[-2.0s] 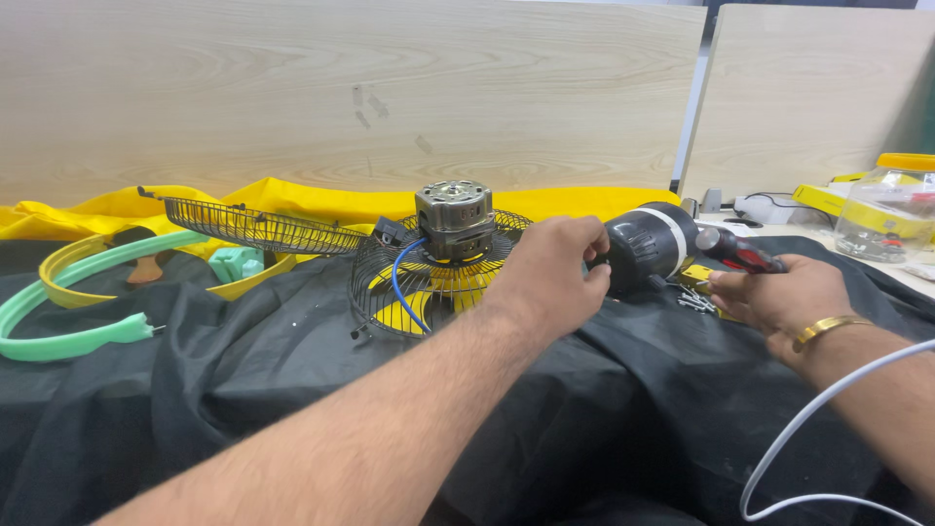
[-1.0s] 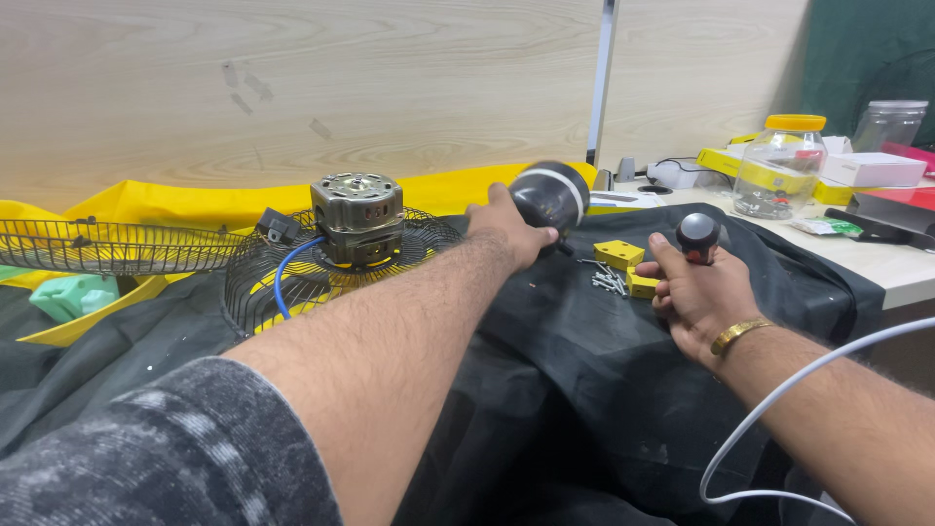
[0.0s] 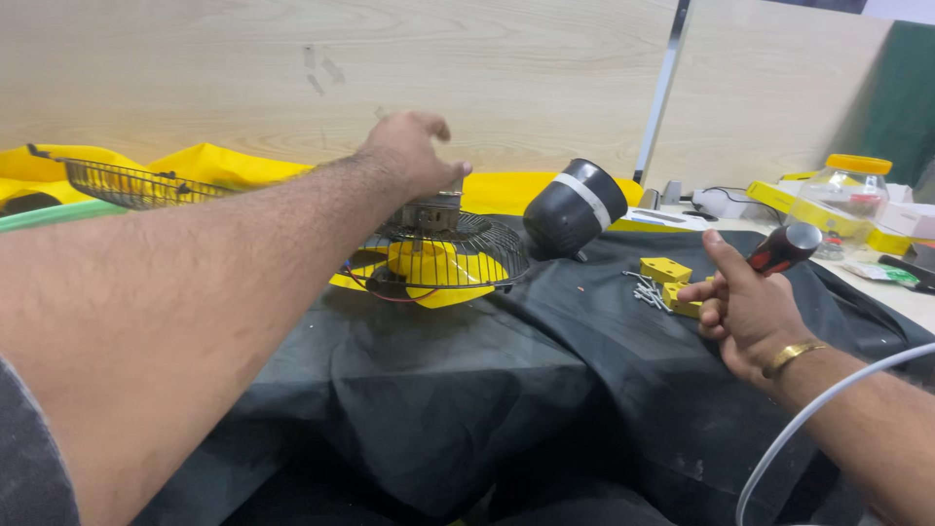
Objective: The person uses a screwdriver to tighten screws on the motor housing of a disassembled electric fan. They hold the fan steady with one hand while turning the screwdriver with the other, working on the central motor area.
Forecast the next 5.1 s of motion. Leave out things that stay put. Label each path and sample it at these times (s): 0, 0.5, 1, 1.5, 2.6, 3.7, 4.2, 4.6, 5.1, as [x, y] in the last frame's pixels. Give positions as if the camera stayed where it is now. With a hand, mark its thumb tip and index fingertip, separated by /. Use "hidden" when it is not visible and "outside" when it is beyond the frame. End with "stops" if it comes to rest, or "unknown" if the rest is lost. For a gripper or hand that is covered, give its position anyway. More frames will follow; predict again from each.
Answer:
red and black screwdriver: [765, 259] [748, 258] [727, 267] [748, 265] [663, 289] [514, 189] [457, 150] [450, 157] [448, 135]
fan assembly with metal motor, grille and yellow blades: [428, 234] [387, 234] [386, 261] [383, 265] [380, 270] stops
left hand: [463, 174]/[441, 143] [388, 199]/[404, 161] [437, 198]/[393, 184] [414, 213]/[424, 182] [395, 257]/[374, 179] [393, 252]/[353, 199] [395, 255]/[362, 196] stops
right hand: [711, 234]/[717, 267] [708, 229]/[710, 268] [698, 235]/[691, 271] [712, 230]/[687, 256] [648, 266]/[665, 264] [542, 171]/[557, 154] [464, 118]/[472, 117] [459, 122]/[467, 120] [471, 117]/[506, 109]

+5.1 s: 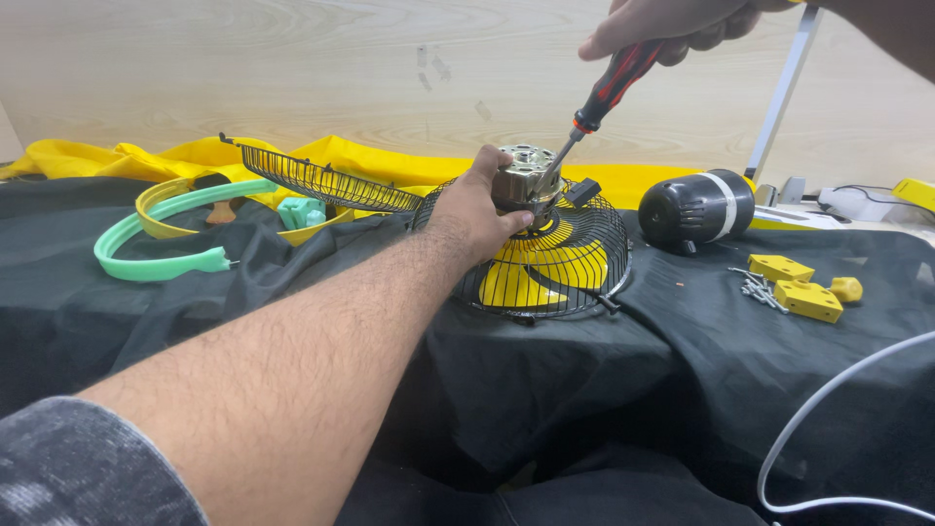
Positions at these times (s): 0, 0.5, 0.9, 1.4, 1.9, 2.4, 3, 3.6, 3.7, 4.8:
red and black screwdriver: [598, 107] [576, 94] [585, 102] [583, 94] [583, 94] [586, 97] [573, 86] [586, 88] [582, 91] [604, 93]
right hand: [627, 89]/[664, 83] [608, 71]/[633, 76] [603, 69]/[620, 77] [608, 61]/[612, 74] [612, 66]/[618, 66] [616, 63]/[616, 63] [592, 57]/[595, 49] [595, 30]/[599, 22] [597, 31]/[602, 23] [628, 64]/[635, 45]

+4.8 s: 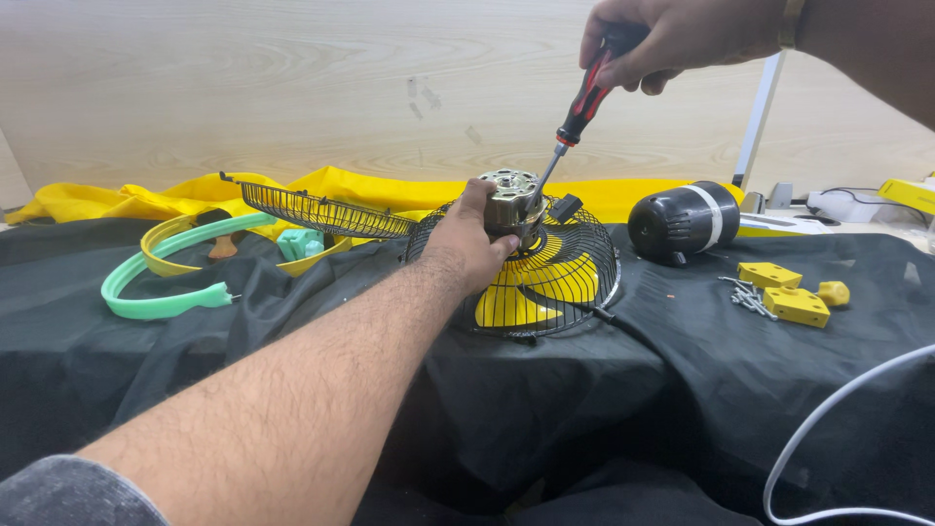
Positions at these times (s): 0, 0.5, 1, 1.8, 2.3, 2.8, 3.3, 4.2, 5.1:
red and black screwdriver: [577, 120] [539, 121] [529, 121] [542, 117] [539, 116] [532, 116] [532, 116] [533, 116] [525, 116]
right hand: [597, 93]/[603, 74] [541, 81]/[530, 50] [502, 56]/[528, 78] [530, 52]/[556, 65] [527, 48]/[547, 58] [526, 44]/[543, 50] [517, 56]/[540, 61] [512, 42]/[532, 56] [501, 43]/[528, 55]

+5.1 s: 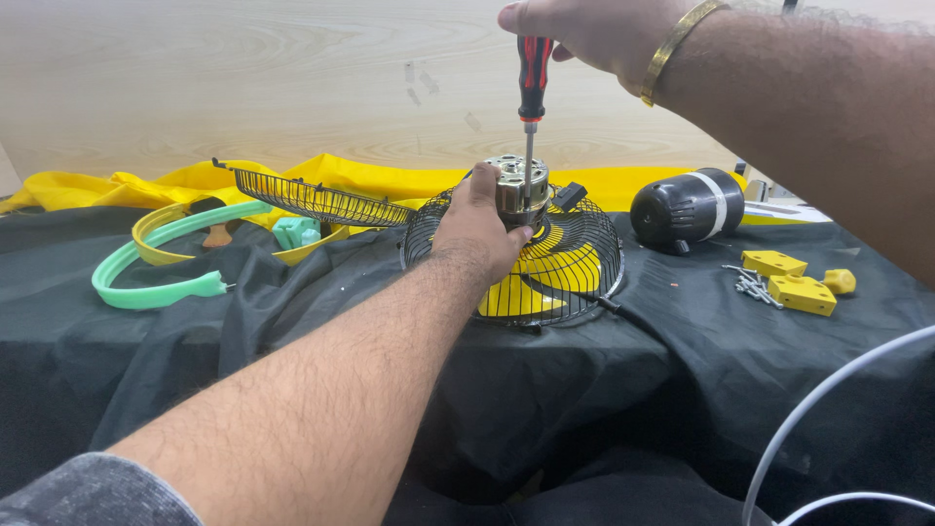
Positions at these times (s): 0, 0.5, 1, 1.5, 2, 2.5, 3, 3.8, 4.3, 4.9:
right hand: [507, 21]/[535, 35] [519, 23]/[551, 45] [526, 27]/[556, 37] [509, 35]/[530, 30] [525, 25]/[545, 6] [525, 31]/outside [523, 26]/[551, 1] [510, 28]/[541, 20] [498, 33]/[521, 4] [526, 26]/outside

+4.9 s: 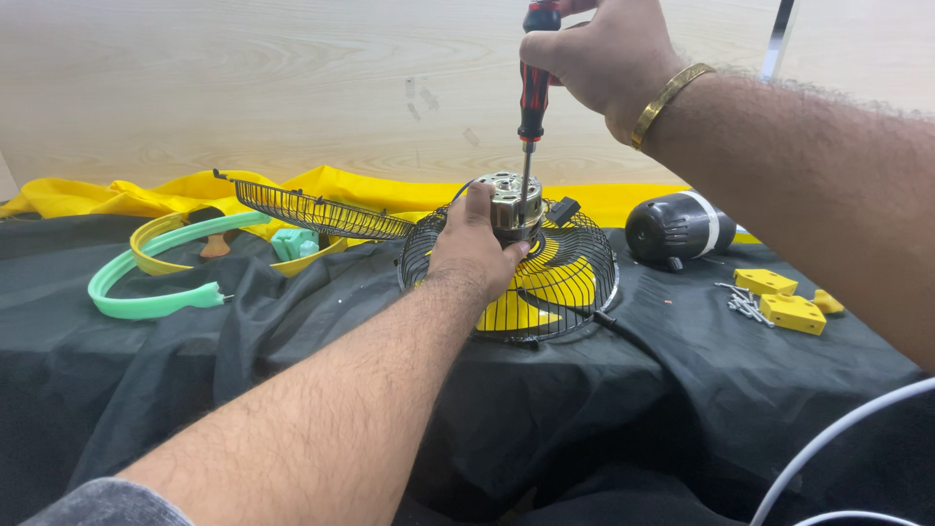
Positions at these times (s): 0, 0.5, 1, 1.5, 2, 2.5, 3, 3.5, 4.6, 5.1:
right hand: [526, 52]/[544, 17] [521, 52]/[536, 35] [525, 61]/[558, 44] [511, 68]/[537, 50] [499, 72]/[519, 21] [523, 74]/[545, 44] [529, 75]/[546, 66] [539, 71]/[555, 70] [525, 82]/[554, 49] [535, 78]/[564, 44]

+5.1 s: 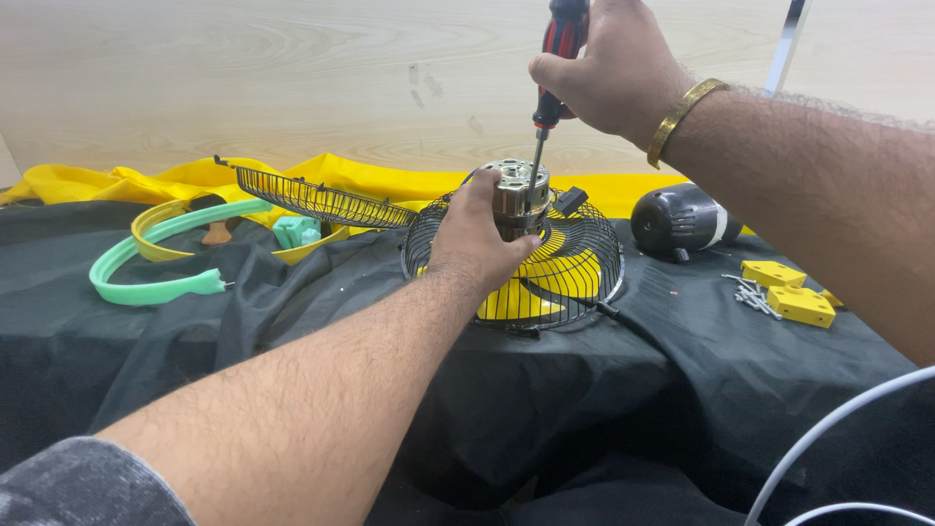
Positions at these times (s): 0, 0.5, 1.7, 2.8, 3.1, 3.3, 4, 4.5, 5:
red and black screwdriver: [548, 105] [543, 109] [549, 110] [554, 109] [554, 111] [555, 112] [555, 112] [564, 109] [569, 109]
left hand: [532, 243]/[494, 175] [507, 252]/[498, 178] [521, 243]/[492, 174] [528, 248]/[494, 172] [522, 243]/[493, 173] [520, 243]/[493, 171] [527, 253]/[494, 170] [539, 247]/[506, 255] [530, 244]/[501, 258]
right hand: [541, 66]/[572, 32] [534, 74]/[556, 45] [542, 71]/[567, 49] [548, 68]/[571, 55] [548, 68]/[571, 52] [550, 70]/[572, 56] [549, 69]/[572, 53] [561, 68]/[583, 55] [567, 68]/[594, 50]

